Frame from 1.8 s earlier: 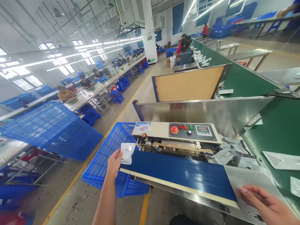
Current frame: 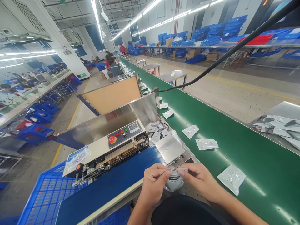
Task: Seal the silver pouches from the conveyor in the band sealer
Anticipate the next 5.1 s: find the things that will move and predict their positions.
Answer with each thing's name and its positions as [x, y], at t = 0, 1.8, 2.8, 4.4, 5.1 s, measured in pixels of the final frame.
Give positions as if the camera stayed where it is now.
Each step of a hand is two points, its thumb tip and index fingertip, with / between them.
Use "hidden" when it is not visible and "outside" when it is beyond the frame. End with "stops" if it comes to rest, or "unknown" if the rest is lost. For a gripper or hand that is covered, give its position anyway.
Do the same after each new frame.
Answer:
silver pouch: [174, 181] [108, 182] [108, 182] hidden hidden
silver pouch: [232, 179] [244, 189] [160, 150] [116, 164] [116, 164]
silver pouch: [207, 144] [207, 144] [207, 144] [235, 162] [156, 134]
silver pouch: [190, 131] [190, 131] [190, 131] [231, 173] [171, 148]
left hand: [169, 171]/[173, 176] [165, 164]/[164, 165] [155, 150]/[158, 152] [153, 158]/[151, 160] [155, 150]/[159, 152]
right hand: [179, 171]/[173, 173] [243, 179]/[245, 189] [162, 146]/[163, 152] [235, 159]/[242, 166] [171, 140]/[171, 144]

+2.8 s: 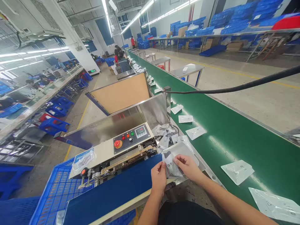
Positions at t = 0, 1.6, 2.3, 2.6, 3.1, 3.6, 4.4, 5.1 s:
silver pouch: [172, 164] [121, 175] [121, 175] [121, 175] hidden hidden hidden hidden
silver pouch: [274, 206] [270, 189] [174, 163] [163, 168] [154, 161] [88, 191] stops
silver pouch: [238, 171] [259, 196] [185, 162] [183, 176] [180, 164] [166, 162] [163, 157] [136, 167]
silver pouch: [196, 133] [196, 133] [196, 133] [196, 133] [196, 133] [196, 133] [196, 133] [199, 150]
left hand: [165, 160]/[168, 162] [162, 170]/[160, 170] [165, 162]/[169, 163] [163, 160]/[165, 159] [159, 151]/[160, 155] [157, 169]/[153, 163] [157, 150]/[159, 153] [128, 173]/[128, 171]
right hand: [173, 157]/[174, 162] [268, 182]/[278, 191] [186, 153]/[184, 155] [168, 164]/[167, 166] [167, 152]/[173, 155] [163, 148]/[167, 157] [166, 146]/[169, 146] unknown

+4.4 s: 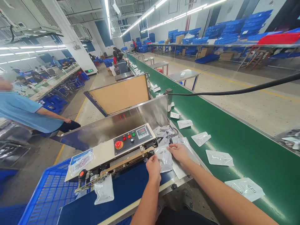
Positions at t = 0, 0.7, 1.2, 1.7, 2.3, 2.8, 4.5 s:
silver pouch: [164, 159] [137, 169] [137, 169] [137, 169] [137, 169] hidden hidden
silver pouch: [245, 189] [222, 177] [205, 168] [175, 163] [152, 163] [130, 173] hidden
silver pouch: [219, 158] [219, 158] [219, 158] [219, 158] [219, 158] [250, 190] [136, 170]
silver pouch: [201, 139] [201, 139] [201, 139] [201, 139] [201, 139] [201, 139] [266, 200]
left hand: [158, 151]/[159, 154] [129, 175]/[129, 173] [197, 171]/[195, 165] [168, 159]/[170, 162] [143, 160]/[144, 161] [150, 174]/[150, 174] [147, 180]/[148, 193]

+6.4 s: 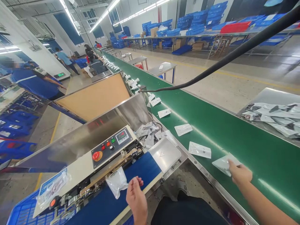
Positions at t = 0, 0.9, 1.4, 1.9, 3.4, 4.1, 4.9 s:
silver pouch: hidden [154, 159] [136, 166] [113, 186] [113, 186] hidden hidden
silver pouch: [200, 150] [200, 150] [200, 150] [215, 160] [119, 176] [81, 213] [81, 213]
silver pouch: [183, 129] [183, 129] [183, 129] [183, 129] hidden [161, 160] [136, 167]
left hand: [136, 178]/[138, 178] [147, 156]/[148, 157] [129, 169]/[128, 168] [141, 169]/[142, 169] [124, 182]/[128, 182] [156, 159]/[160, 160] [129, 167]/[130, 167]

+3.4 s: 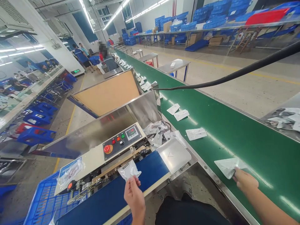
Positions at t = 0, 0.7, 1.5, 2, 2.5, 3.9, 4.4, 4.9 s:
silver pouch: [129, 170] [94, 198] [94, 198] hidden hidden hidden hidden hidden
silver pouch: hidden [172, 160] [144, 163] [121, 180] [121, 180] hidden hidden hidden
silver pouch: [196, 134] [196, 134] [196, 134] [210, 153] [172, 165] [126, 173] [102, 191] [102, 191]
silver pouch: [181, 115] [181, 115] [181, 115] [181, 115] [181, 115] hidden [201, 138] [168, 159]
left hand: [133, 176]/[136, 176] [166, 158]/[170, 159] [137, 162]/[138, 162] [138, 177]/[140, 175] [166, 158]/[169, 156] [126, 183]/[128, 183] [170, 159]/[170, 155] [164, 157]/[169, 159]

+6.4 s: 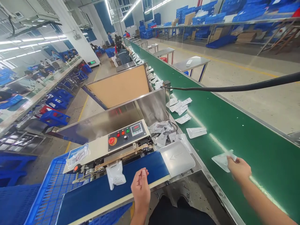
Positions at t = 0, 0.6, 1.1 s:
silver pouch: [224, 160] [164, 170] [154, 159]
left hand: [144, 170]/[145, 169] [164, 160]/[168, 160] [156, 151]/[159, 153]
right hand: [227, 151]/[228, 157] [173, 161]/[171, 157] [166, 147]/[170, 146]

